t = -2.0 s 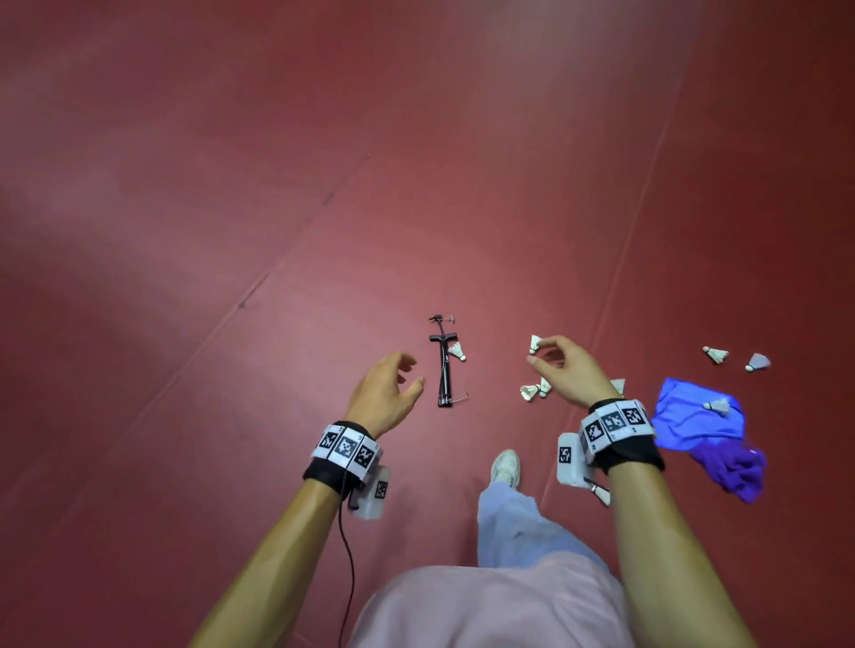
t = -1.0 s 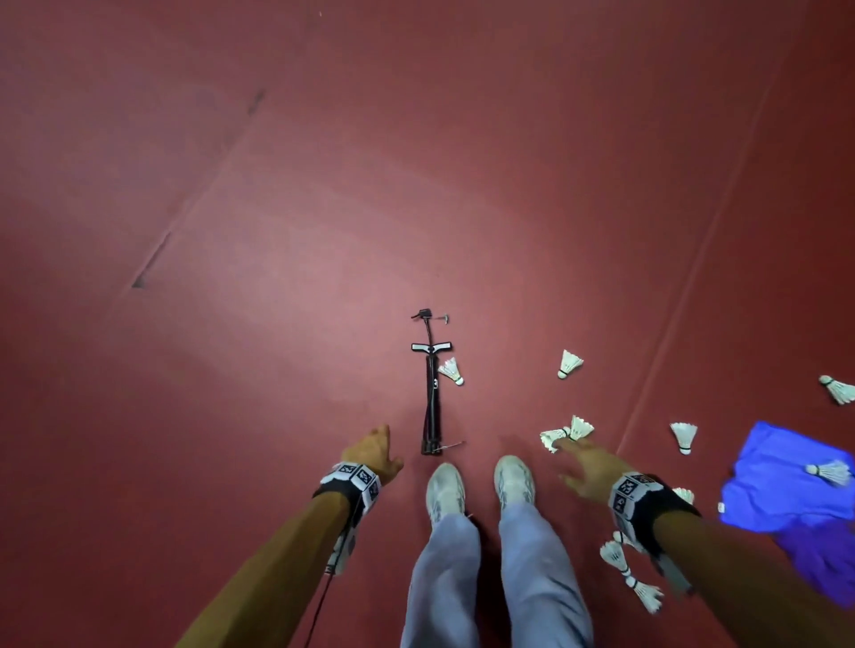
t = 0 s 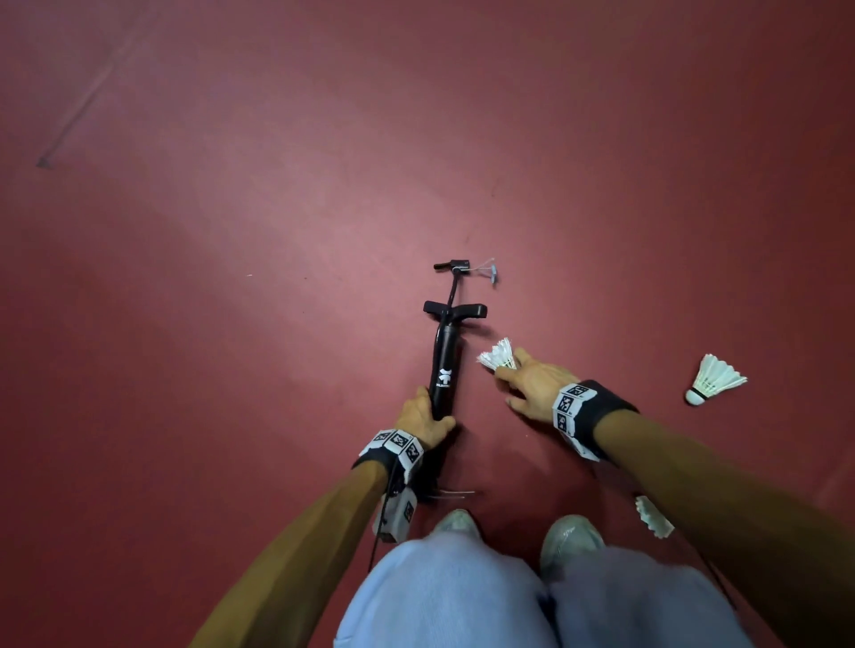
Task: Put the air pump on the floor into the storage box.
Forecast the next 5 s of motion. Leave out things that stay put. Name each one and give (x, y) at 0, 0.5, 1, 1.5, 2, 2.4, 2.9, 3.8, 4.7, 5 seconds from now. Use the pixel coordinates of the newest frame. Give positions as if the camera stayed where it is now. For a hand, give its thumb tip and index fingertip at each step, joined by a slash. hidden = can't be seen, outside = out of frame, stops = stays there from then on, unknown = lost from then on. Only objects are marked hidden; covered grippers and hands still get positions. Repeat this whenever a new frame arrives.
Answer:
black air pump: (444, 381) (469, 388) hidden hidden hidden hidden hidden hidden hidden outside
white feather shuttlecock: (500, 358) (698, 413) hidden hidden hidden hidden hidden hidden hidden outside
left hand: (452, 419)/(428, 400) (458, 490)/(421, 438) unknown
right hand: (510, 398)/(503, 383) (738, 450)/(716, 355) unknown

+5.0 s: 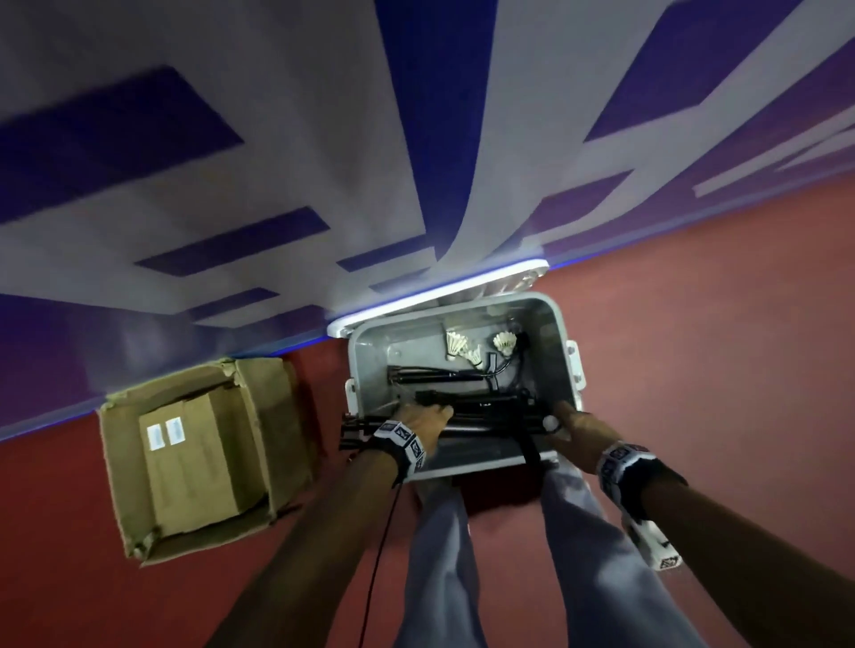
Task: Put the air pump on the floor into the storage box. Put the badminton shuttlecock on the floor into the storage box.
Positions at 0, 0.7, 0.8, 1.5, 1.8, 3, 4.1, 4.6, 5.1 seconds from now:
black air pump: (461, 424) (464, 419) (469, 414) (465, 396) (465, 396) (465, 396) hidden hidden hidden
white feather shuttlecock: (552, 425) (506, 396) (504, 394) hidden hidden hidden hidden hidden hidden
left hand: (433, 438)/(445, 409) (437, 439)/(452, 407) (440, 443)/(456, 407) (431, 371)/(433, 344) (381, 298)/(372, 248) unknown
right hand: (549, 431)/(559, 423) (503, 405)/(506, 391) (502, 404)/(504, 389) (481, 358)/(488, 337) (477, 299)/(486, 259) unknown

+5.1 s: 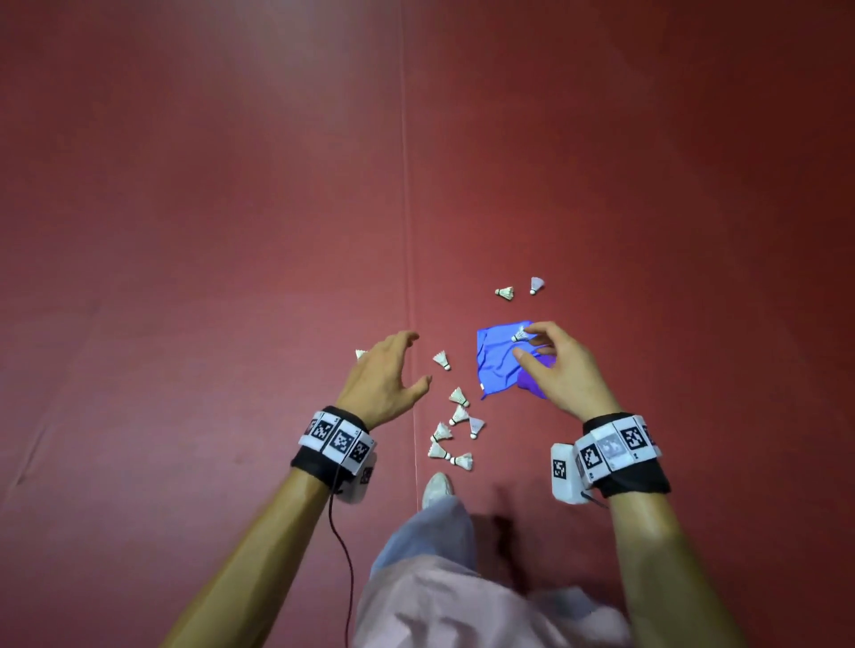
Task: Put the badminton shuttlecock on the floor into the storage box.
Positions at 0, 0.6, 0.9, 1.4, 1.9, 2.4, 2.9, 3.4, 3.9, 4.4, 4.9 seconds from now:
white feather shuttlecock: (438, 452) (438, 452) (438, 452) (442, 454) (430, 446) (464, 381) (392, 324) outside outside hidden hidden
pale lavender plastic shuttlecock: (476, 426) (476, 426) (476, 426) (476, 426) (491, 426) (547, 371) (466, 299) (67, 626) outside hidden hidden
left hand: (430, 378)/(415, 337) (424, 403)/(424, 387) (432, 438)/(437, 432) (439, 451)/(436, 449) (420, 444)/(428, 434) (467, 390)/(460, 374) (416, 327)/(393, 330) outside outside unknown
right hand: (519, 354)/(524, 338) (499, 408)/(506, 398) (495, 433)/(494, 424) (478, 438)/(472, 429) (491, 429)/(492, 423) (538, 369)/(553, 358) (452, 303)/(464, 282) outside/(37, 631) unknown

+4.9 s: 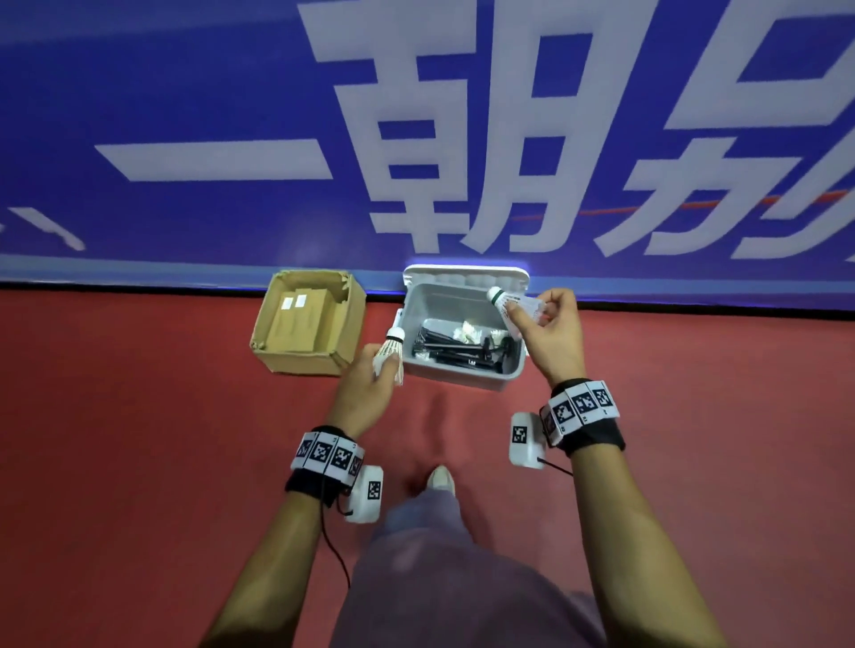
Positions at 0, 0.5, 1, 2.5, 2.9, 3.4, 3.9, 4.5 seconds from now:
white feather shuttlecock: (390, 353) (423, 264) (420, 281) hidden hidden hidden hidden hidden
pale lavender plastic shuttlecock: (516, 306) (522, 248) (512, 293) hidden hidden hidden hidden hidden
left hand: (395, 355)/(394, 355) (437, 267)/(423, 264) (427, 277)/(420, 285) (354, 65)/(344, 50) (288, 173)/(258, 160) (156, 538)/(87, 594) outside unknown
right hand: (509, 305)/(537, 306) (518, 251)/(536, 250) (511, 285)/(521, 287) (421, 56)/(425, 57) (334, 125)/(333, 122) (145, 399)/(136, 395) outside unknown

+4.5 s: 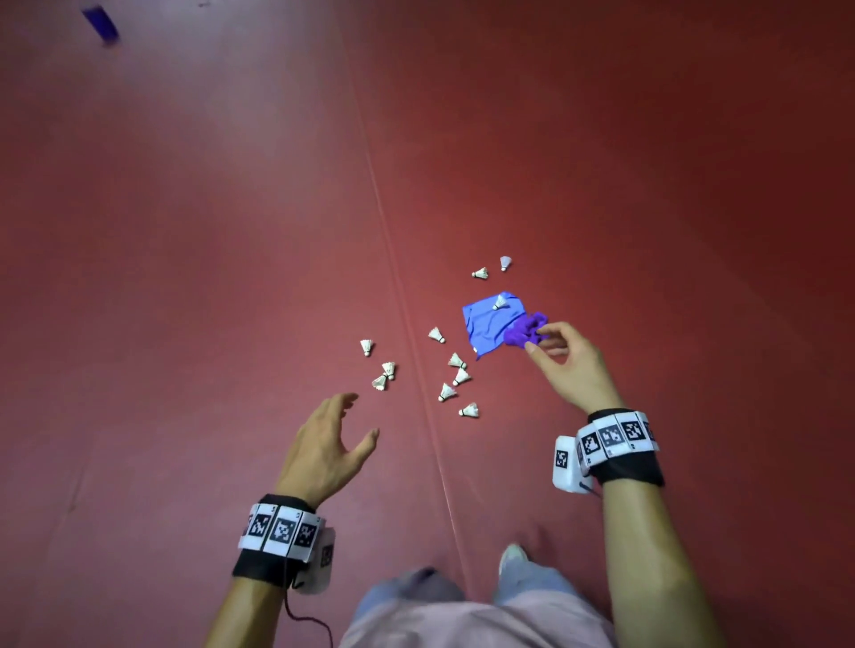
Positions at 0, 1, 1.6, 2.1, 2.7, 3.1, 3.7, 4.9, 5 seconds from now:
white feather shuttlecock: (446, 391) (446, 391) (446, 391) (439, 394) (451, 319) (495, 246) (544, 266) hidden hidden
white feather shuttlecock: (469, 410) (469, 410) (469, 410) (469, 412) (509, 337) (545, 265) (591, 344) hidden hidden
left hand: (378, 432)/(358, 400) (401, 287)/(402, 280) (419, 378)/(429, 374) (428, 397)/(435, 397) (455, 320)/(455, 311) (486, 249)/(487, 243) (521, 268)/(546, 243) unknown
right hand: (528, 350)/(536, 339) (463, 315)/(467, 311) (472, 413)/(476, 413) (466, 409)/(467, 409) (507, 333)/(513, 327) (544, 244)/(544, 247) (573, 309)/(596, 313) unknown

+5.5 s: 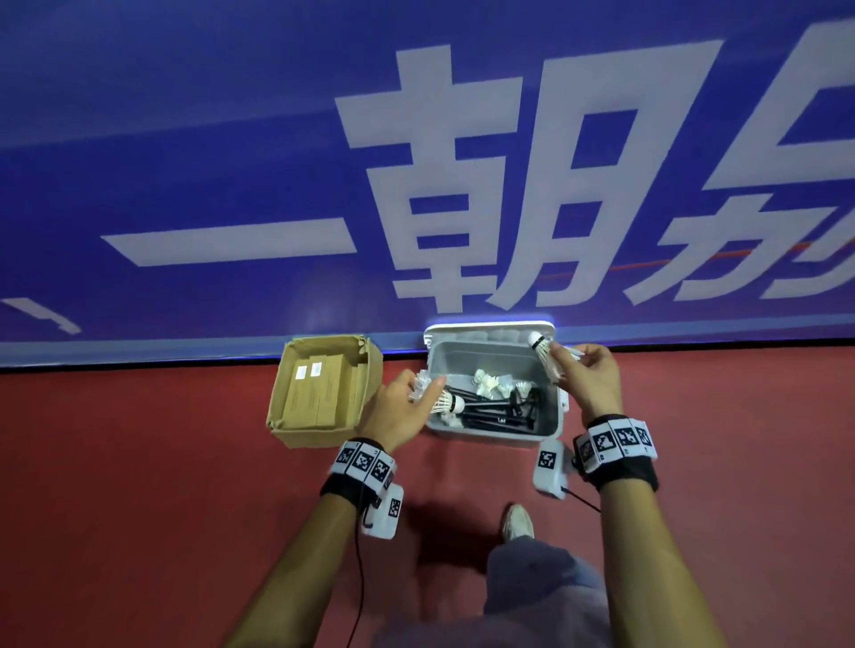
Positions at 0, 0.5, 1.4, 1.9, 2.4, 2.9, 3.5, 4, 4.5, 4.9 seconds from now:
white feather shuttlecock: (425, 390) (425, 292) (467, 380) (473, 381) (475, 399) (475, 399) hidden hidden hidden hidden
white feather shuttlecock: (549, 357) (524, 283) (530, 400) (488, 394) (488, 394) (488, 394) hidden hidden hidden hidden
left hand: (443, 376)/(416, 397) (445, 297)/(424, 294) (474, 380)/(461, 375) (473, 389)/(470, 364) (508, 261)/(496, 245) (454, 140)/(439, 121) (341, 281)/(303, 273) outside unknown
right hand: (549, 344)/(570, 351) (529, 270)/(534, 277) (526, 386)/(533, 395) (522, 372)/(530, 379) (522, 260)/(530, 261) (507, 140)/(512, 134) (370, 221)/(362, 213) outside unknown

